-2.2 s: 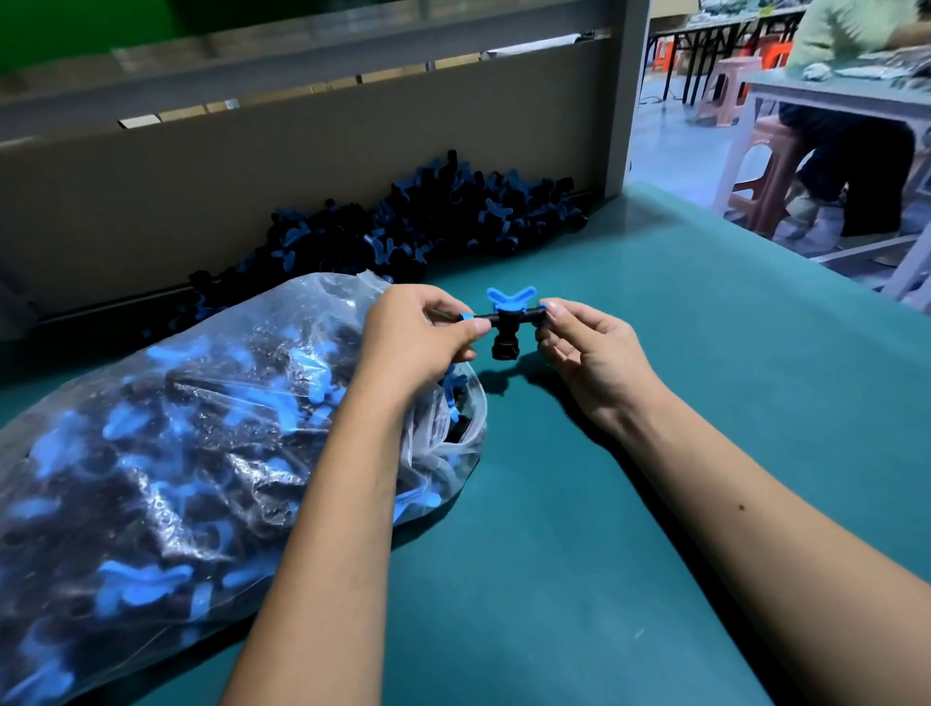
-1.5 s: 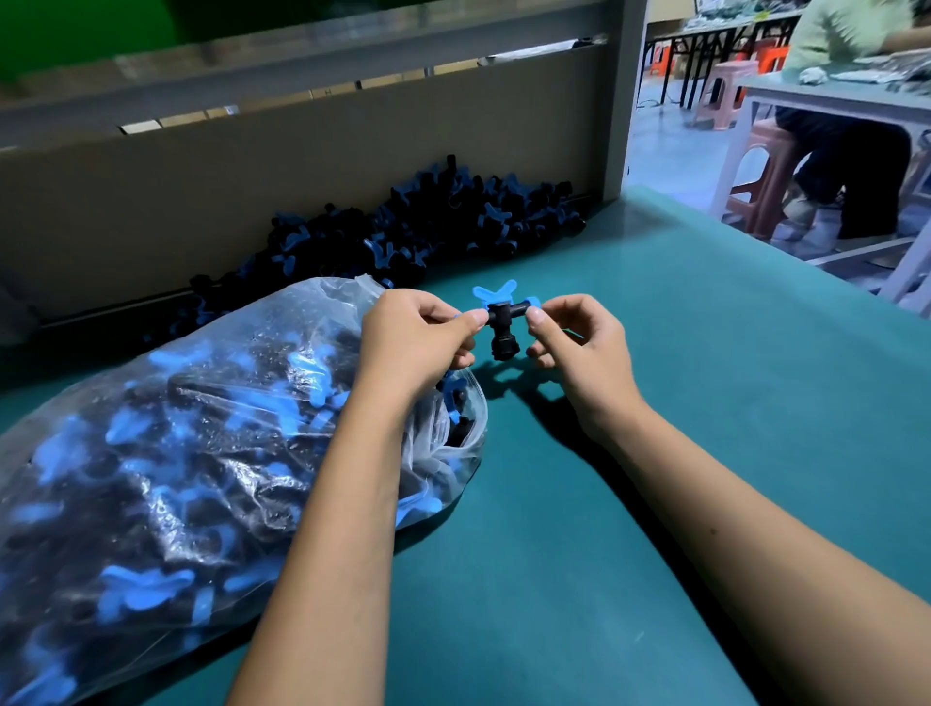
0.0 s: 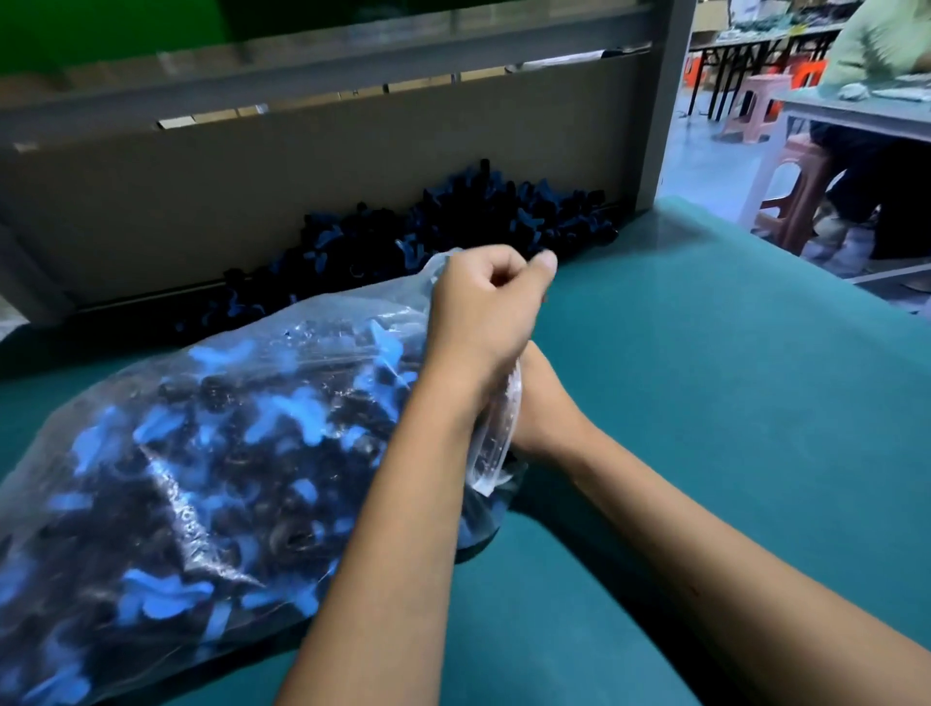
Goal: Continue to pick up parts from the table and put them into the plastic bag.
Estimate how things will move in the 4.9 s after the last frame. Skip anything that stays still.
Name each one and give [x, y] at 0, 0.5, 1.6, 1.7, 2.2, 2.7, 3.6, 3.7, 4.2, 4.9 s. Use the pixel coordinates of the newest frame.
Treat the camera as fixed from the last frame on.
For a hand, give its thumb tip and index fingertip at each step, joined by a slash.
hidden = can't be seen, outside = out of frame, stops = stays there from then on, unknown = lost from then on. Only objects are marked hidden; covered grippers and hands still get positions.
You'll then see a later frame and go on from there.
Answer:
clear plastic bag of valves: [240, 473] [256, 477] [276, 472] [267, 468] [260, 469] [260, 469] [260, 469] [260, 469] [260, 469] [249, 474]
black valve with blue handle: hidden hidden [525, 308] [532, 318] [561, 372] [576, 342] [563, 344] [574, 334] [561, 328] [529, 349]
black valve with blue handle: hidden hidden [533, 278] [548, 290] [586, 317] stops
left hand: [544, 253]/[529, 305] [532, 347]/[514, 363] [528, 347]/[511, 361] [527, 347]/[513, 362] [546, 326]/[543, 337] [565, 344]/[543, 329] [565, 347]/[534, 325] [555, 333]/[529, 322] [552, 310]/[531, 327] [443, 274]/[384, 255]
right hand: [464, 384]/[469, 391] [535, 310]/[526, 307] [529, 324]/[548, 320] [545, 321]/[565, 326] [573, 344]/[598, 344] [616, 317]/[605, 315] [575, 346]/[585, 333] [603, 328]/[613, 317] [562, 347]/[580, 341] [548, 363]/[552, 340]

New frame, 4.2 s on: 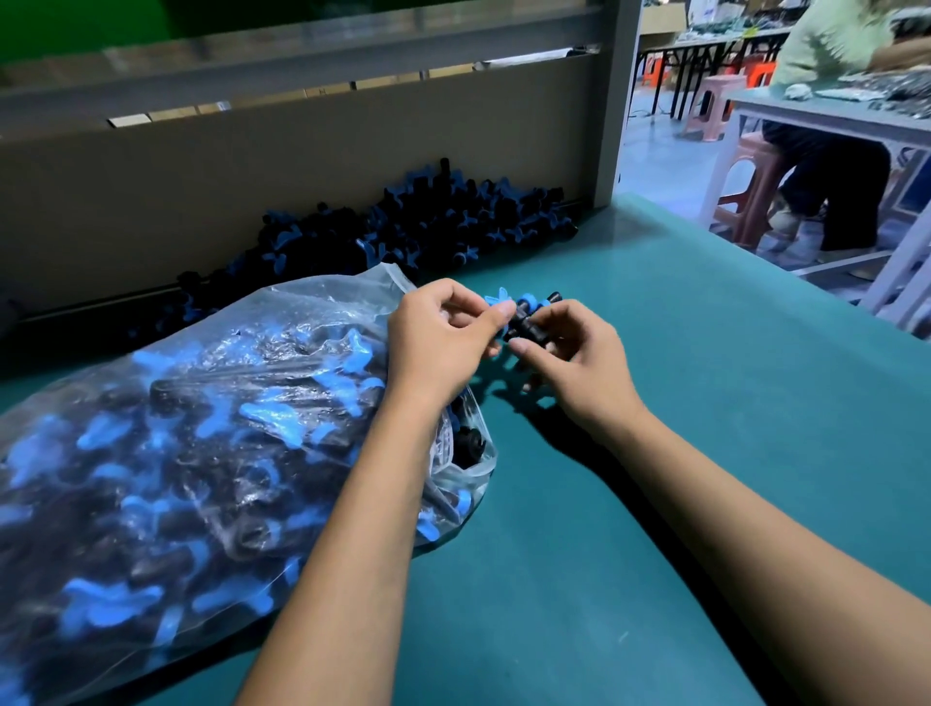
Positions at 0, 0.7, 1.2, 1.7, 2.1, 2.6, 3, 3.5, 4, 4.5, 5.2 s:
clear plastic bag of valves: [211, 472] [199, 478] [182, 477] [194, 475] [202, 489] [195, 481] stops
black valve with blue handle: [515, 322] [484, 343] [444, 353] hidden hidden hidden hidden hidden hidden hidden hidden
black valve with blue handle: [538, 306] [538, 306] [538, 306] [538, 306] [522, 321] [523, 300] [512, 315] [504, 318] [513, 315] [513, 315] [537, 296]
left hand: [504, 304]/[485, 321] [391, 271]/[332, 253] [345, 252]/[346, 251] [447, 275]/[461, 261] [460, 334]/[454, 341] [432, 308]/[425, 254] [483, 302]/[485, 318] [492, 318]/[478, 310] [485, 306]/[473, 302] [483, 304]/[471, 303] [478, 250]/[469, 293]
right hand: [516, 340]/[534, 334] [503, 356]/[505, 333] [399, 353]/[396, 334] [419, 375]/[415, 363] [518, 330]/[513, 302] [539, 308]/[544, 319] [524, 316]/[511, 308] [527, 311]/[498, 318] [547, 309]/[539, 308] [553, 308]/[551, 306] [550, 316]/[527, 318]

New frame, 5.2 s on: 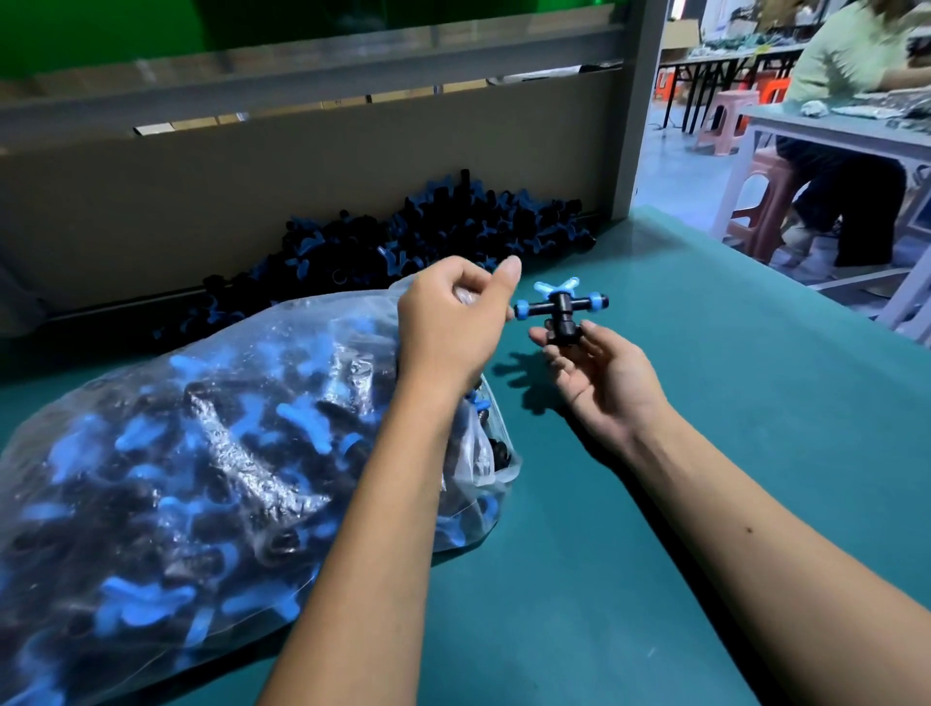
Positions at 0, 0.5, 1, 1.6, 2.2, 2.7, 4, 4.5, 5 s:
clear plastic bag of valves: [233, 477] [203, 483] [215, 474] [231, 481] [248, 480] [244, 479] [235, 485] stops
black valve with blue handle: hidden hidden hidden hidden hidden [508, 315] [543, 332] [545, 333] [525, 325]
left hand: [507, 261]/[497, 303] [384, 164]/[399, 181] [574, 275]/[547, 268] [496, 328]/[495, 320] [498, 337]/[494, 332] [495, 338]/[493, 331] [513, 322]/[487, 309] [514, 324]/[494, 317] [495, 300]/[481, 310]
right hand: [572, 327]/[550, 329] [451, 376]/[450, 360] [442, 378]/[461, 349] [484, 361]/[480, 337] [474, 307]/[454, 270] [520, 336]/[529, 332] [575, 326]/[572, 315] [580, 321]/[584, 308] [510, 360]/[552, 311]

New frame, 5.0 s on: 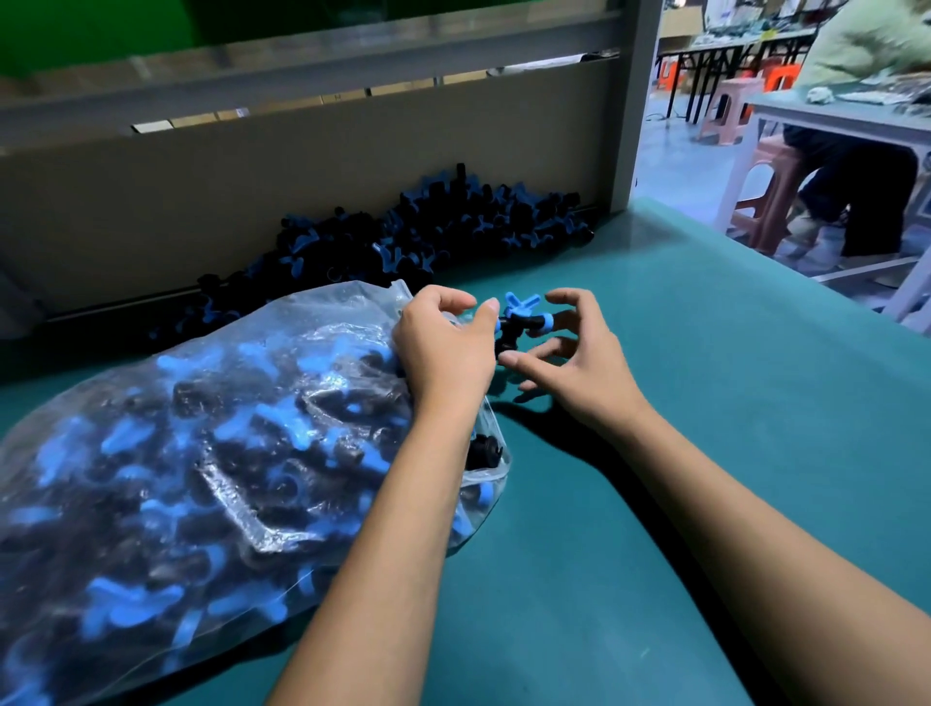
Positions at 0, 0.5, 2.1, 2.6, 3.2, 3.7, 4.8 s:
clear plastic bag of valves: [225, 483] [227, 478] [217, 484] [211, 499] [222, 491] stops
black valve with blue handle: [518, 322] [585, 315] hidden hidden hidden hidden hidden
left hand: [487, 296]/[473, 306] [408, 194]/[422, 231] [456, 255]/[483, 255] [451, 253]/[485, 251] [358, 181]/[390, 182] [343, 281]/[321, 279] [471, 184]/[486, 182]
right hand: [503, 357]/[546, 307] [584, 322]/[532, 311] [414, 401]/[408, 392] [400, 417]/[410, 410] [387, 327]/[362, 328] [442, 303]/[433, 298] [510, 301]/[519, 286]

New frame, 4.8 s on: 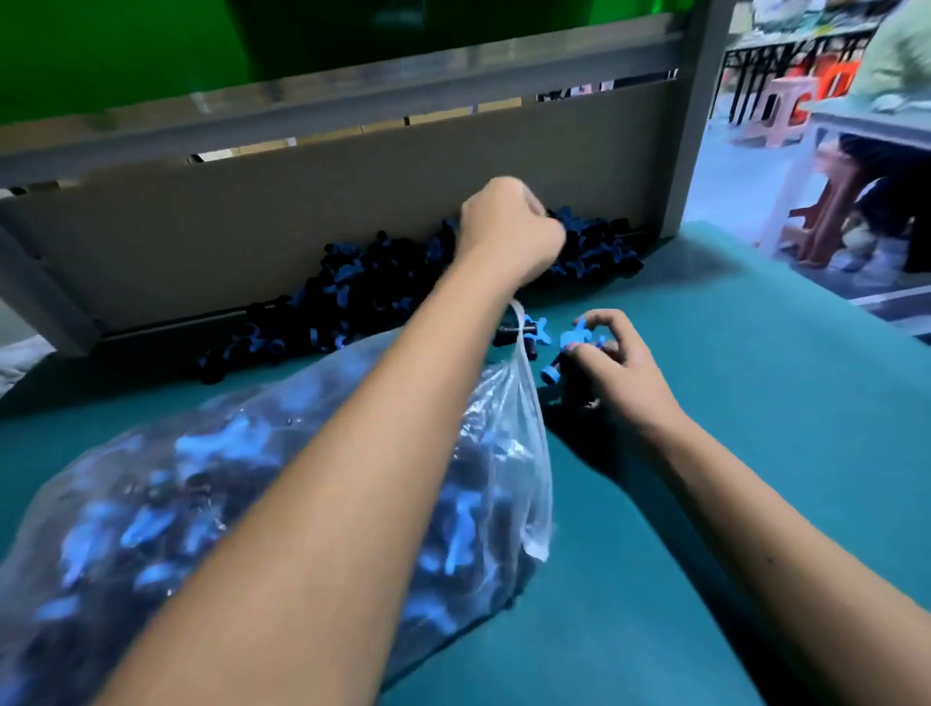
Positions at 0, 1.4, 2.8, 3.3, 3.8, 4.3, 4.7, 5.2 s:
clear plastic bag of valves: [262, 531] [262, 531] [262, 531] [249, 555] [259, 548] [264, 549] [267, 559] [267, 559]
black valve with blue handle: [580, 344] [624, 388] [650, 356] hidden hidden hidden hidden hidden
black valve with blue handle: hidden [632, 457] [632, 457] [632, 457] [582, 418] [574, 402] [576, 393] [569, 394]
left hand: [531, 234]/[546, 230] [618, 397]/[604, 381] [558, 325]/[491, 248] [488, 315]/[486, 315] [499, 343]/[489, 363] [461, 322]/[455, 267] [559, 367]/[549, 353] [540, 378]/[525, 369]
right hand: [565, 352]/[574, 335] [639, 382]/[651, 392] [660, 371]/[637, 381] [448, 443]/[454, 458] [521, 399]/[518, 408] [595, 407]/[588, 397] [602, 370]/[579, 375] [593, 381]/[586, 373]

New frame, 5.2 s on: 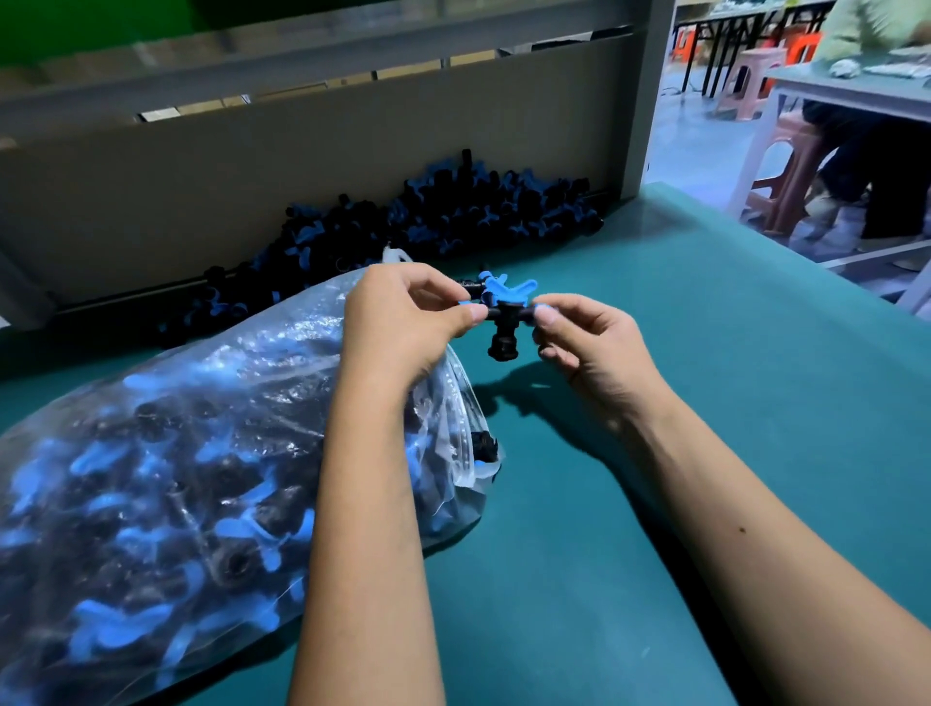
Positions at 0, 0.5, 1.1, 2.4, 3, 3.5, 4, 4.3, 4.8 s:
clear plastic bag of valves: [225, 483] [225, 483] [225, 483] [206, 488] [205, 489] [220, 489] stops
black valve with blue handle: [484, 287] [484, 287] hidden [489, 279] [502, 321] [486, 328] [496, 312] [497, 308] [501, 292]
left hand: [487, 313]/[471, 304] [480, 323]/[464, 318] [512, 278]/[488, 292] [461, 271]/[453, 308] [459, 282]/[456, 315] [472, 315]/[464, 318] [481, 311]/[464, 312] [474, 297]/[459, 306] [483, 248]/[471, 286]
right hand: [537, 314]/[532, 308] [535, 311]/[535, 305] [495, 335]/[503, 319] [460, 313]/[462, 324] [511, 327]/[522, 321] [508, 328]/[499, 316] [536, 302]/[527, 300] [539, 297]/[531, 292] [504, 311]/[485, 320]

